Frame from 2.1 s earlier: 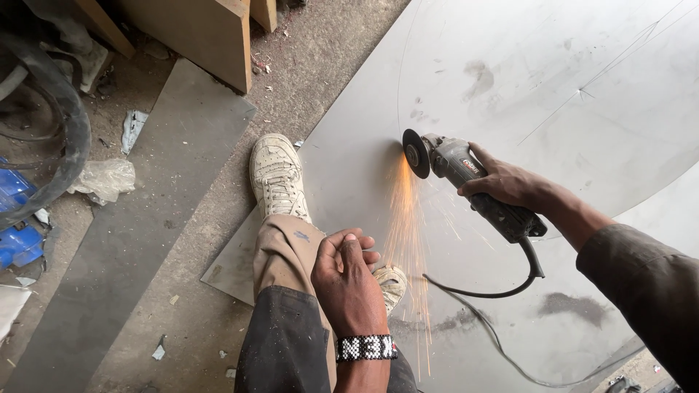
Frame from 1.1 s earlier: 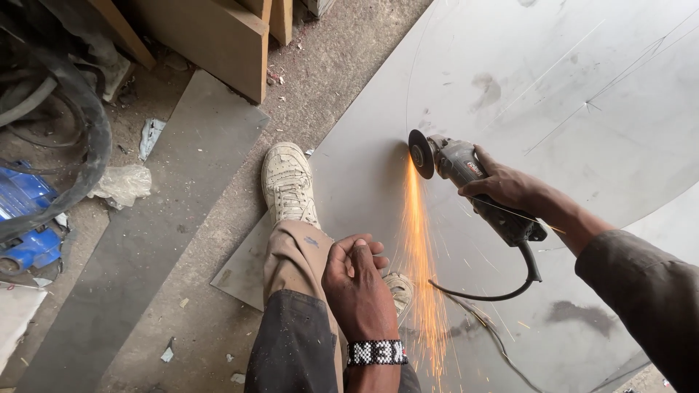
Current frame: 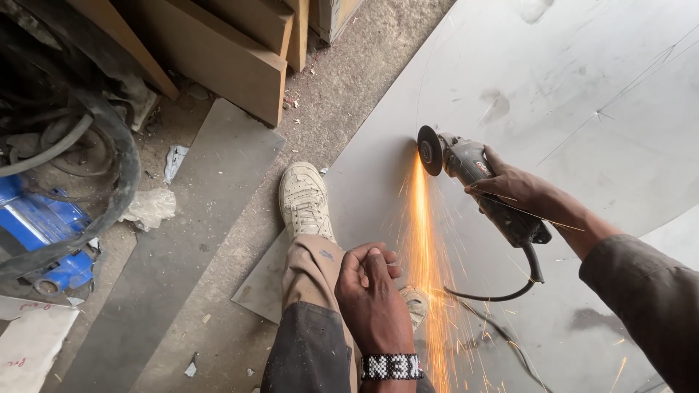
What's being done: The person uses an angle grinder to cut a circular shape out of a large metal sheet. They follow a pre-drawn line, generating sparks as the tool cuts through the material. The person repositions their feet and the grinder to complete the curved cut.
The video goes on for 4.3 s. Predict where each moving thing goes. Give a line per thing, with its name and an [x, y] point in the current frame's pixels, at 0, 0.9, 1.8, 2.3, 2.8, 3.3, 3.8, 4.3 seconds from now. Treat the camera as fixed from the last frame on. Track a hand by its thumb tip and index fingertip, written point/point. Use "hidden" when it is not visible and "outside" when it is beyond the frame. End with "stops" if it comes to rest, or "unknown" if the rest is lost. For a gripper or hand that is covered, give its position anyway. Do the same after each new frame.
grey and black corded angle grinder: [482, 180] [478, 161] [480, 137] [485, 120] [499, 133] [481, 126] [479, 115] [479, 104]
left hand: [372, 257]/[389, 251] [368, 248]/[387, 245] [361, 220]/[381, 221] [361, 190]/[380, 194] [371, 218]/[388, 223] [355, 230]/[372, 235] [352, 220]/[367, 226] [350, 218]/[365, 224]
right hand: [470, 192]/[492, 146] [464, 169]/[469, 137] [463, 140]/[471, 118] [471, 119]/[479, 102] [485, 130]/[494, 113] [466, 120]/[478, 104] [466, 107]/[477, 92] [464, 95]/[475, 83]

